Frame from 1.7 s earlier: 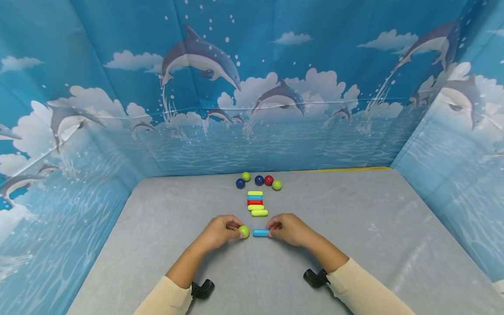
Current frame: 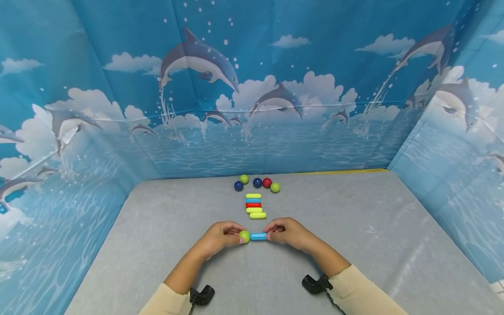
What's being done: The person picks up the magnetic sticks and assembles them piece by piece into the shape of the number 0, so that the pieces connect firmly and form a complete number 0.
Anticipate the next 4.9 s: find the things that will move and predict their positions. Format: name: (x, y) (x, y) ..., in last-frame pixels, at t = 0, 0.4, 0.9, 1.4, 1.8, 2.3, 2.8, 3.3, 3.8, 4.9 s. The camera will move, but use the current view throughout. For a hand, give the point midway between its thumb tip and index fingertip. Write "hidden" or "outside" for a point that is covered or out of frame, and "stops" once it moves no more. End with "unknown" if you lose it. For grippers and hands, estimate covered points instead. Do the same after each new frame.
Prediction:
green magnetic ball: (275, 187) (275, 187) (275, 187) (275, 187) (275, 187) (275, 188) (275, 188) (275, 187) (276, 189) (278, 217)
right hand: (273, 234) (275, 227) (287, 206) (291, 197) (288, 190) (284, 186) (284, 186) (283, 186) (284, 189) (286, 217)

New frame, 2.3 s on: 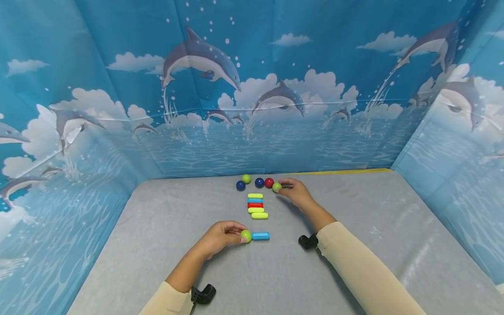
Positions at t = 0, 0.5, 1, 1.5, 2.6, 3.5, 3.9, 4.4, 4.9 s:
green magnetic ball: (276, 187) (277, 187) (277, 186) (278, 189) (280, 216) (276, 234) stops
right hand: (285, 185) (286, 186) (285, 185) (286, 188) (288, 216) (284, 234) stops

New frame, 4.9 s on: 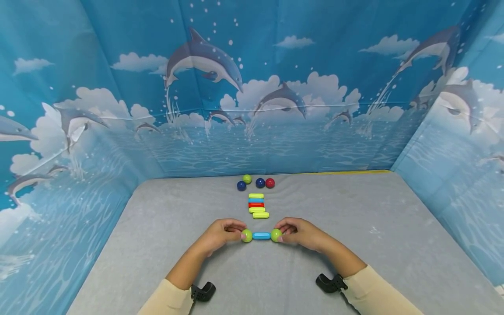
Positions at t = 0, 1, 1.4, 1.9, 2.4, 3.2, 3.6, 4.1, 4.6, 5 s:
yellow-green magnetic stick: (261, 215) (261, 215) (261, 215) (261, 216) (261, 216) (261, 217) (258, 217) (248, 220) (236, 224) (233, 233)
left hand: (254, 231) (255, 215) (260, 214) (266, 213) (266, 217) (267, 219) (263, 220) (253, 223) (243, 230) (239, 237)

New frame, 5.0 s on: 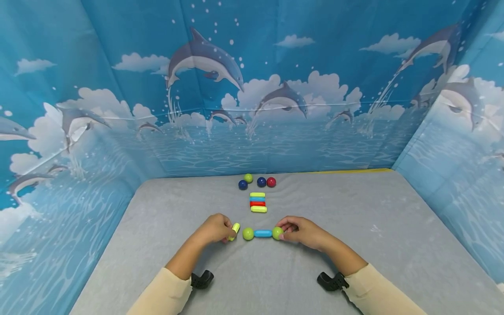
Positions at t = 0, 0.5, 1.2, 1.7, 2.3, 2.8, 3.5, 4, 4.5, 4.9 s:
yellow-green magnetic stick: (235, 232) (237, 246) (247, 247) stops
left hand: (241, 236) (245, 247) (255, 248) stops
right hand: (286, 232) (286, 231) (286, 231) (286, 231) (285, 231) (286, 230) (291, 212) (287, 196) (283, 186) (281, 182)

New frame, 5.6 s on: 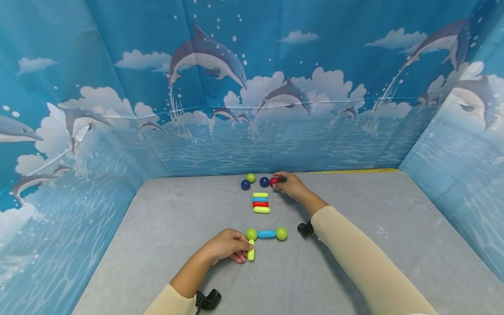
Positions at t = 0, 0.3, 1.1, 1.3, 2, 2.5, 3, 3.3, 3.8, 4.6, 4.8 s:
red magnetic ball: (274, 182) (274, 182) (283, 189) (286, 192) (299, 206) (303, 225) (301, 245) (293, 256) (273, 263) (252, 266) (251, 266)
right hand: (281, 180) (281, 180) (289, 188) (292, 191) (306, 206) (310, 225) (307, 245) (299, 255) (279, 261) (265, 268) (264, 268)

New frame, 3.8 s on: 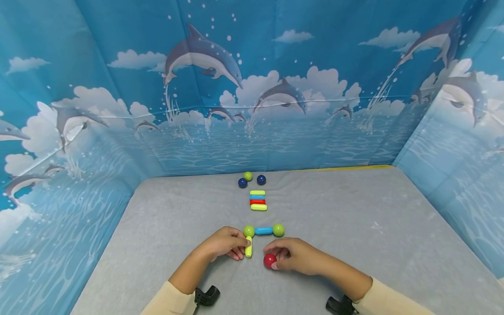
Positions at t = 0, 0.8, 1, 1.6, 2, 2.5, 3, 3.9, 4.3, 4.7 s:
red magnetic ball: (270, 261) (249, 263) stops
left hand: (257, 246) (256, 246) (256, 247) (256, 246) (257, 246) (257, 246) (259, 245) (251, 208) (258, 204) (264, 206)
right hand: (276, 259) (262, 265) (261, 266) (261, 259) (266, 236) (271, 226) (275, 229) stops

